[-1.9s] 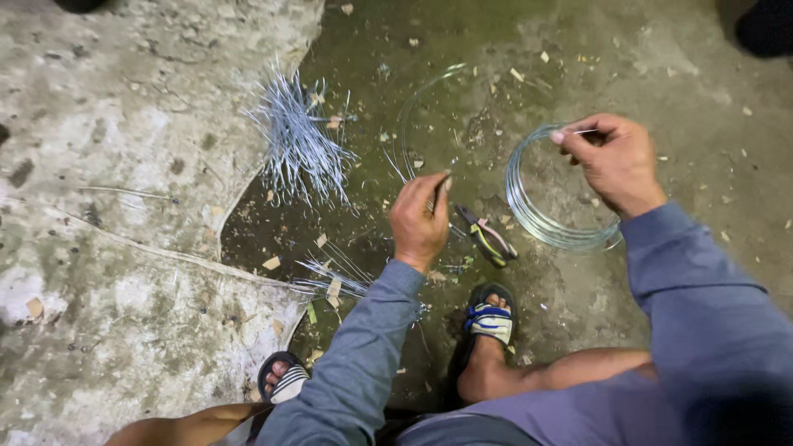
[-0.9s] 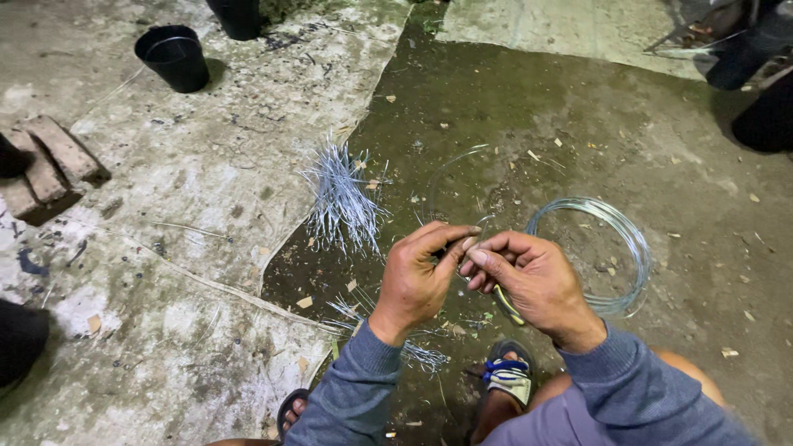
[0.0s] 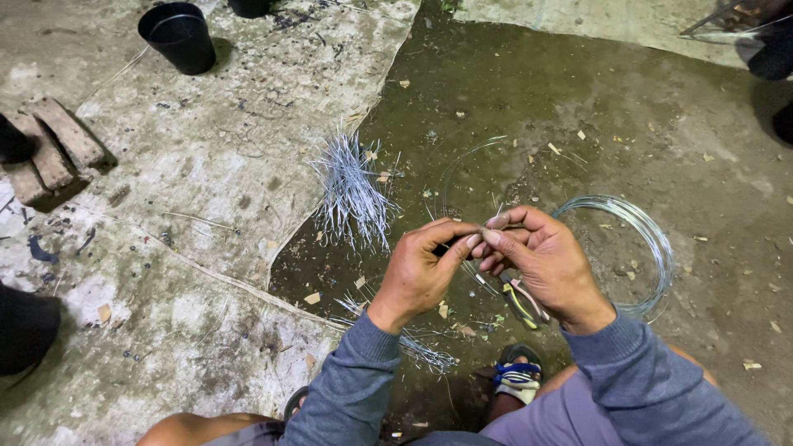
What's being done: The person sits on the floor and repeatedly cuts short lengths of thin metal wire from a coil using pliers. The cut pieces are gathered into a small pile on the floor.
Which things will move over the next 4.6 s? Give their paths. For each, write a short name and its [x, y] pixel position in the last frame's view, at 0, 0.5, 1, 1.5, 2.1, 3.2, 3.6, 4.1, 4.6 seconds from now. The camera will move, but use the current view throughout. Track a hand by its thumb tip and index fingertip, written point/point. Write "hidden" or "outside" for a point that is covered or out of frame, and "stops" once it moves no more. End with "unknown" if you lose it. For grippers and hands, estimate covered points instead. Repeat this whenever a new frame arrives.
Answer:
long thin metal wire: [481, 230] [473, 221] [444, 211] [455, 216] [467, 221] [471, 230] [468, 236] [462, 233] [464, 249]
left hand: [474, 240]/[480, 231] [464, 231]/[472, 222] [435, 221]/[444, 220] [445, 232]/[438, 226] [451, 241]/[450, 223] [459, 243]/[456, 231] [455, 245]/[457, 237] [449, 243]/[451, 236] [460, 256]/[456, 251]
right hand: [496, 234]/[489, 228] [487, 224]/[481, 221] [459, 211]/[453, 213] [475, 205]/[470, 206] [492, 213]/[483, 213] [499, 219]/[493, 217] [499, 225]/[494, 222] [484, 241]/[485, 231] [474, 278]/[471, 269]

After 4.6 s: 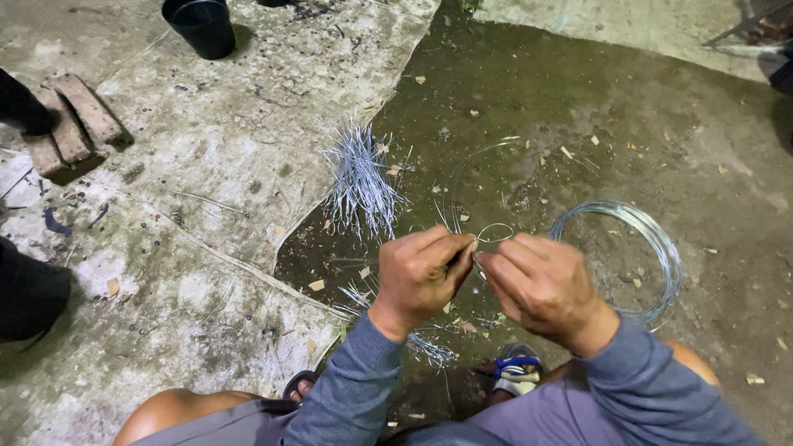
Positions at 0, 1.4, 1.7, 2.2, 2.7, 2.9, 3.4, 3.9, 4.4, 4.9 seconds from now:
long thin metal wire: [478, 239] [496, 263] [489, 256] [479, 238] [499, 263] [497, 268] [487, 245] [495, 254] [505, 268] [503, 265]
left hand: [474, 245]/[470, 240] [486, 269]/[486, 262] [480, 260]/[480, 253] [469, 241]/[467, 236] [486, 268]/[487, 262] [488, 272]/[491, 265] [471, 255]/[479, 244] [481, 260]/[480, 253] [496, 279]/[493, 271] [489, 268]/[487, 261]
right hand: [487, 269]/[485, 259] [507, 257]/[505, 251] [494, 256]/[488, 257] [489, 260]/[490, 251] [505, 255]/[500, 253] [499, 259]/[491, 264] [499, 259]/[499, 266] [500, 271]/[504, 248] [518, 272]/[516, 272] [517, 278]/[519, 254]

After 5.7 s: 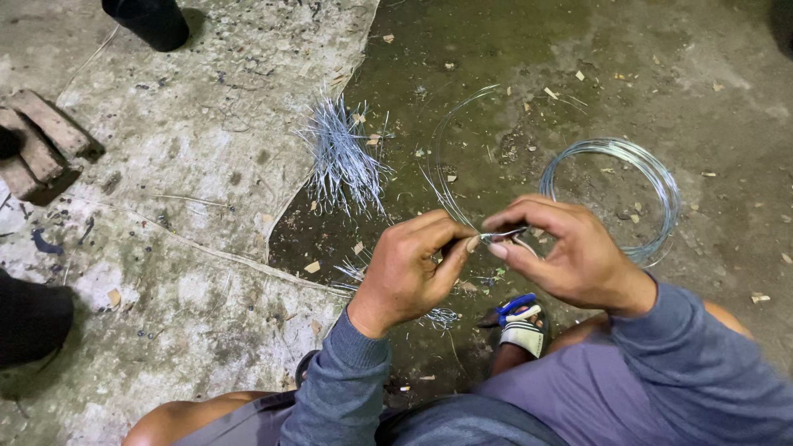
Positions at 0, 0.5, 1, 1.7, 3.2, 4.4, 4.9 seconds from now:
long thin metal wire: [483, 235] [488, 240] [499, 244] [505, 237] [429, 160] [423, 151] [445, 158]
blue and white handled pliers: [509, 311] [509, 311] [509, 311] [509, 311] [488, 322] [451, 253] [447, 229]
left hand: [472, 244]/[469, 237] [479, 248]/[477, 242] [489, 253]/[486, 247] [491, 246]/[487, 239] [449, 208]/[442, 195] [395, 200]/[388, 188] [396, 208]/[392, 197]
right hand: [501, 254]/[493, 231] [499, 252]/[500, 237] [505, 244]/[506, 257] [527, 253]/[515, 235] [470, 291]/[472, 257] [456, 270]/[466, 271] [453, 257]/[463, 254]

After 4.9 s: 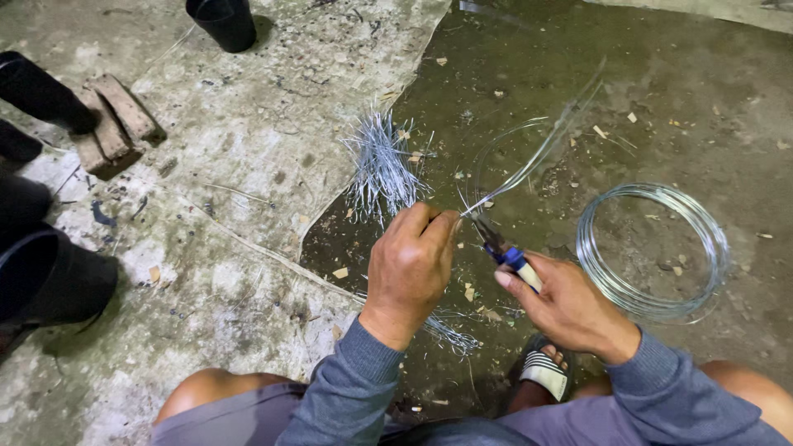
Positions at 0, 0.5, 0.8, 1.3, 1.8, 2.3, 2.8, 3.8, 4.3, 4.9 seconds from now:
long thin metal wire: [511, 183] [470, 193] [458, 194] [446, 194] [444, 196] [452, 190] [461, 197] [472, 191] [476, 177] [450, 178]
blue and white handled pliers: [506, 254] [475, 258] [464, 259] [454, 263] [452, 267] [454, 271] [457, 273] [462, 269] [459, 270] [467, 256]
left hand: [454, 226]/[452, 214] [429, 237]/[426, 221] [417, 241]/[418, 228] [407, 245]/[406, 235] [405, 243]/[409, 242] [410, 247]/[422, 255] [408, 250]/[422, 258] [412, 263]/[403, 247] [409, 258]/[405, 245] [409, 246]/[416, 242]
right hand: [501, 280]/[510, 278] [470, 282]/[486, 278] [461, 282]/[477, 282] [453, 287]/[461, 286] [448, 289]/[459, 282] [448, 296]/[454, 294] [451, 293]/[458, 284] [456, 282]/[462, 270] [451, 284]/[457, 275] [459, 276]/[456, 280]

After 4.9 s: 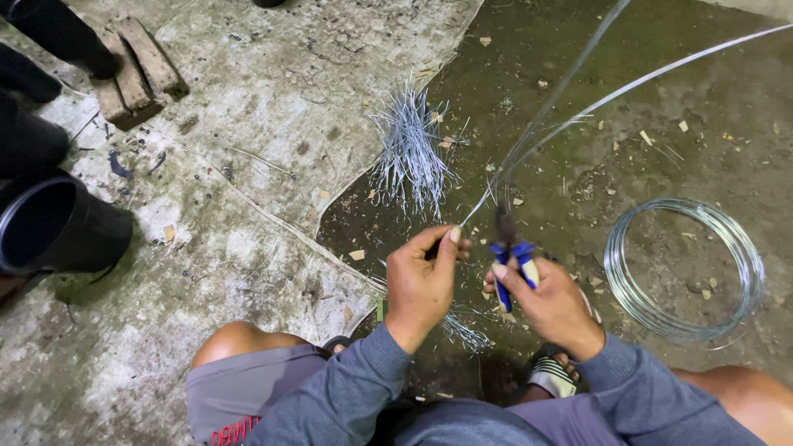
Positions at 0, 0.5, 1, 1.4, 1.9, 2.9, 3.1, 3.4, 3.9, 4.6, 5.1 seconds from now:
long thin metal wire: [508, 167] [474, 204] [433, 223] [379, 206] [371, 215] [453, 221] [480, 227] [524, 222] [555, 224] [605, 227] [638, 185]
blue and white handled pliers: [509, 250] [513, 250] [490, 278] [486, 310] [494, 323] [551, 338] [559, 340] stops
short metal wire piece: hidden hidden hidden hidden hidden hidden hidden hidden hidden [477, 309] [492, 228]
left hand: [455, 234]/[460, 230] [470, 256]/[486, 250] [440, 230]/[456, 229] [352, 177]/[367, 171] [329, 172]/[344, 163] [458, 235]/[467, 232] [486, 253]/[493, 251] [524, 273]/[525, 274] [564, 276]/[562, 262] [491, 327]/[487, 324] [494, 239]/[490, 222]
right hand: [499, 270]/[494, 274] [482, 274]/[511, 290] [474, 294]/[481, 287] [474, 326]/[472, 309] [489, 338]/[483, 314] [555, 335]/[561, 327] [525, 283]/[525, 271] [529, 263]/[525, 257] [619, 244]/[616, 239] [666, 271]/[668, 262] [712, 255]/[701, 248]

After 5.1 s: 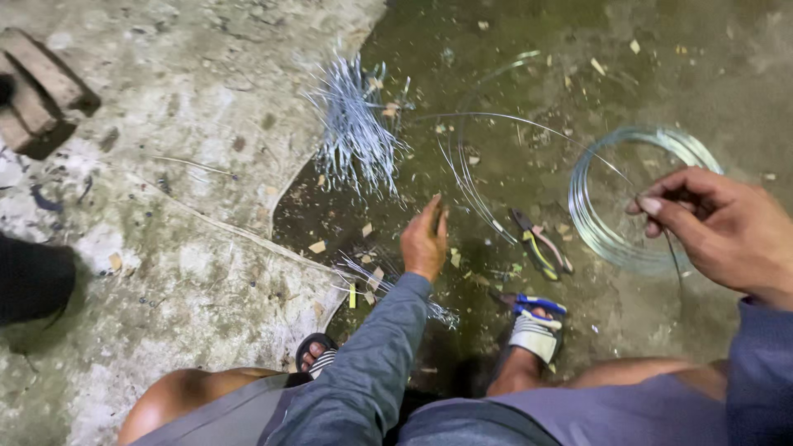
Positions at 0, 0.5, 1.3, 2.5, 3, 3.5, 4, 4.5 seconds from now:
long thin metal wire: [572, 140] [513, 118] [521, 100] [533, 204] [461, 214] [512, 202] [494, 210] [504, 212]
short metal wire piece: [440, 204] [356, 129] [358, 124] [502, 184] [465, 192] [531, 197] [519, 197] [527, 199]
left hand: [444, 216]/[437, 199] [344, 148]/[350, 138] [347, 149]/[360, 145] [508, 229]/[530, 200] [519, 230]/[537, 199] [493, 219]/[507, 219] [461, 230]/[479, 241] [476, 237]/[493, 247]
right hand: [653, 205]/[643, 198] [656, 208]/[646, 210] [656, 199]/[647, 199] [575, 218]/[570, 197] [576, 221]/[570, 212] [624, 178]/[613, 174] [626, 152]/[624, 157] [622, 148]/[614, 131]

